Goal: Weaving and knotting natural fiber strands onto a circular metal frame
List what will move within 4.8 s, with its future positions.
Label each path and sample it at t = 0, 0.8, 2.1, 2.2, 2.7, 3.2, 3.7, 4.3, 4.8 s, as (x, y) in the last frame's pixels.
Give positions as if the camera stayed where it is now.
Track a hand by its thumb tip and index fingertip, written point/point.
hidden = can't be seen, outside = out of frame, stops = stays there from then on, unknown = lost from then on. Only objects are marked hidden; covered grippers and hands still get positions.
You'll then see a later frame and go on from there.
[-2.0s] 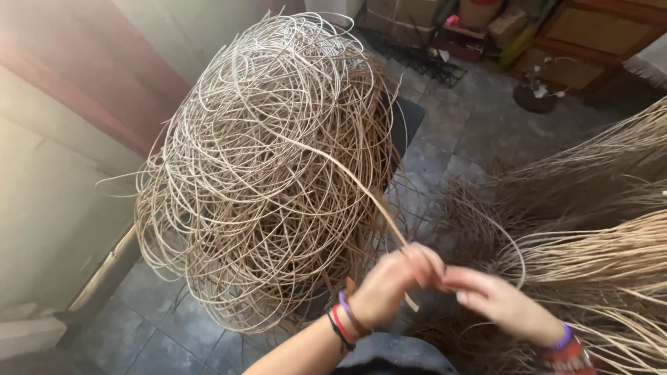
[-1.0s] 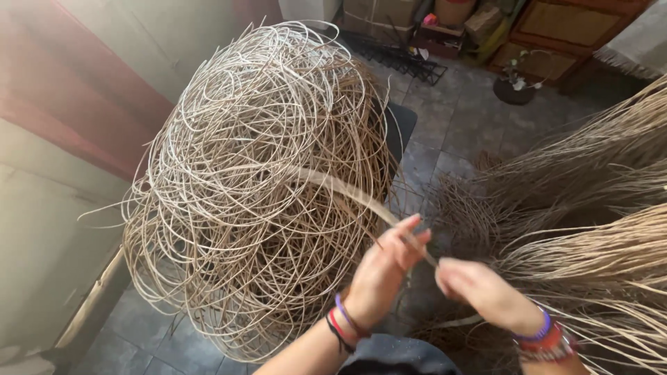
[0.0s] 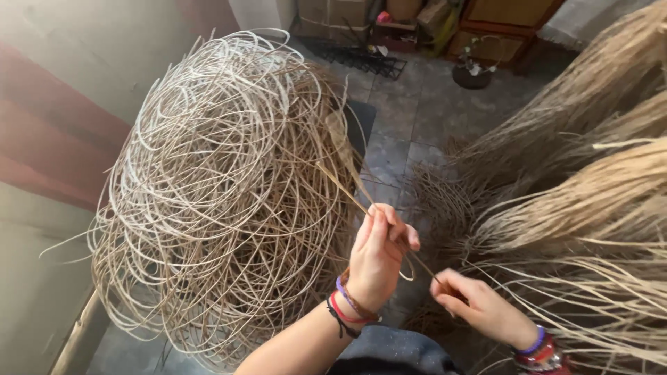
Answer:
tan fiber strand: (417, 260) (495, 295) outside outside outside outside outside outside outside
left hand: (383, 212)/(394, 225) (480, 248)/(485, 269) outside outside outside outside outside outside outside
right hand: (439, 295)/(440, 298) (508, 321)/(485, 306) outside outside outside outside outside outside outside

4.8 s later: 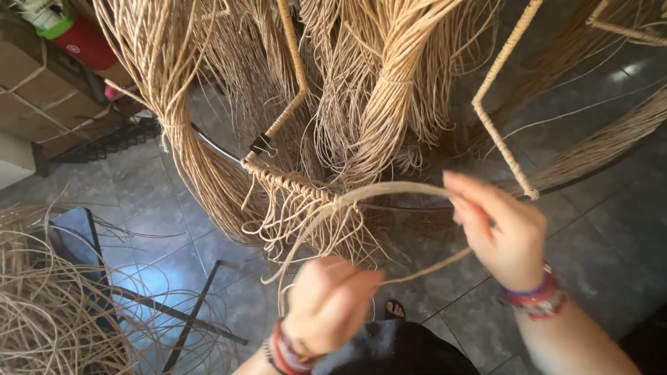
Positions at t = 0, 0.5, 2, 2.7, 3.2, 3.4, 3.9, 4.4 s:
tan fiber strand: (422, 189) (409, 210) (435, 235) (440, 239) (434, 239) (430, 235) (425, 237) (413, 245)
left hand: (361, 276)/(374, 264) (417, 231)/(399, 203) (414, 300)/(401, 291) (429, 246)/(419, 235) (413, 274)/(411, 220) (418, 255)/(426, 213) (417, 272)/(414, 243) (396, 276)/(396, 254)
right hand: (458, 200)/(444, 188) (424, 213)/(422, 193) (446, 256)/(445, 266) (442, 253)/(441, 259) (441, 256)/(438, 264) (432, 260)/(429, 265) (428, 264)/(421, 266) (410, 264)/(404, 268)

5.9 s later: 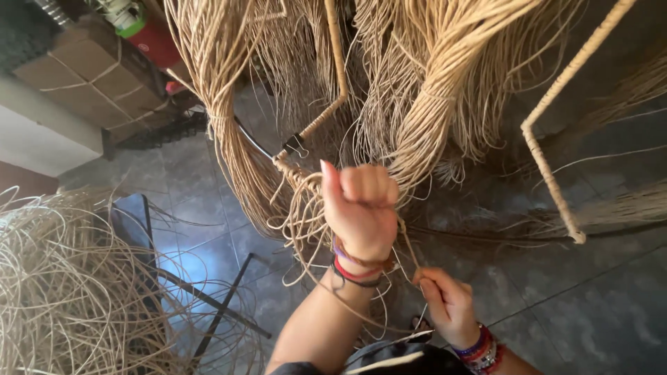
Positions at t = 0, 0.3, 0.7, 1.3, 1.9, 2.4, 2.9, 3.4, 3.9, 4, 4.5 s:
tan fiber strand: (410, 250) (402, 246) (403, 251) (372, 234) hidden hidden hidden hidden hidden hidden hidden
tan fiber strand: hidden hidden hidden hidden hidden hidden outside outside (116, 352) (112, 352) (88, 348)
left hand: (325, 167)/(355, 212) (358, 284)/(386, 313) (346, 246)/(359, 284) (361, 276)/(368, 272) outside/(157, 373) outside outside/(56, 374) outside (95, 328)/(115, 306) (91, 333)/(99, 318) outside/(54, 345)
right hand: (424, 280)/(413, 280) (401, 302)/(402, 297) (418, 239)/(434, 244) (423, 233)/(430, 227) outside/(124, 372) outside outside (119, 366)/(110, 358) outside outside (117, 337)/(131, 345)

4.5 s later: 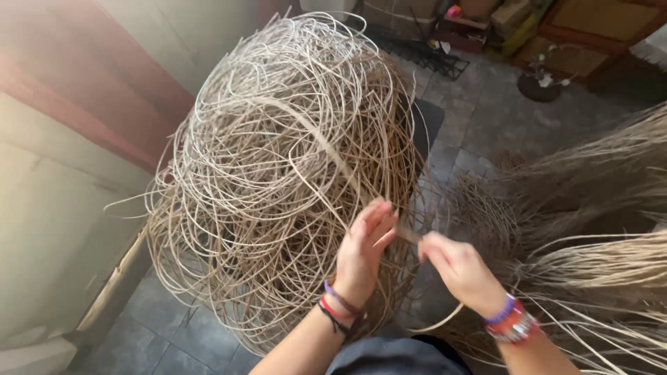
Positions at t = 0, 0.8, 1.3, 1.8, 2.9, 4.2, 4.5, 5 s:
tan fiber strand: (406, 234) (404, 247) (385, 260) (444, 327) outside outside outside outside
left hand: (363, 220)/(381, 205) (359, 200)/(378, 204) (445, 291)/(450, 290) (411, 294)/(420, 317) outside outside outside outside
right hand: (428, 247)/(428, 262) (422, 263)/(422, 277) (413, 245)/(401, 259) (501, 326)/(483, 335) outside outside outside outside

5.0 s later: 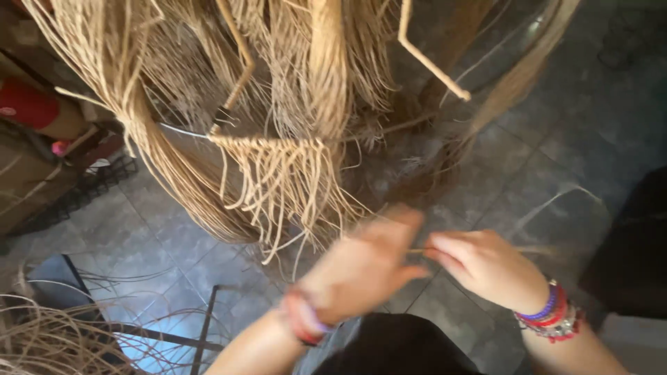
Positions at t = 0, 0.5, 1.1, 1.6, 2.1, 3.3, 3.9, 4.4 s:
tan fiber strand: (419, 251) (385, 199) (387, 177) (381, 182) (381, 184) (350, 126) (360, 144) (393, 160)
left hand: (417, 273)/(407, 223) (380, 218)/(363, 183) (378, 194)/(367, 196) (370, 201)/(363, 202) (361, 200)/(356, 208) (363, 184)/(366, 151) (368, 169)/(363, 148) (401, 191)/(394, 205)
right hand: (433, 254)/(438, 257) (408, 201)/(410, 201) (399, 177)/(406, 177) (397, 178)/(404, 177) (409, 176)/(412, 178) (372, 123)/(365, 119) (379, 128)/(383, 138) (408, 170)/(395, 162)

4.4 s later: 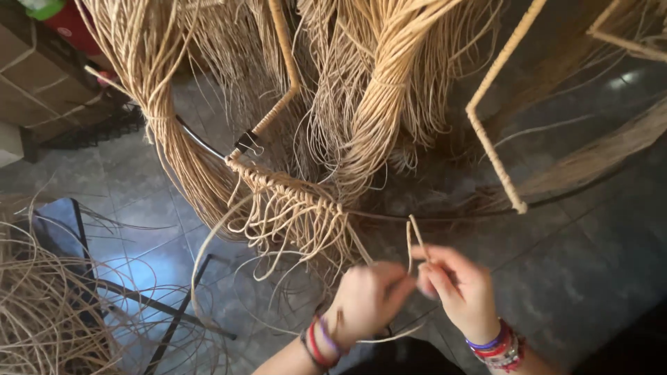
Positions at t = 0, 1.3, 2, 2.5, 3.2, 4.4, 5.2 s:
tan fiber strand: (415, 242) (410, 240) (419, 236) (418, 234) (414, 236) (376, 232) (372, 230)
left hand: (413, 279)/(401, 290) (378, 301)/(368, 266) (409, 267)/(413, 235) (404, 261)/(400, 262) (404, 280)/(408, 264) (344, 244)/(370, 252) (324, 153)/(330, 195)
right hand: (427, 262)/(416, 247) (420, 249)/(410, 257) (424, 253)/(415, 262) (425, 257)/(414, 262) (423, 257)/(409, 263) (385, 258)/(383, 246) (385, 252)/(376, 240)

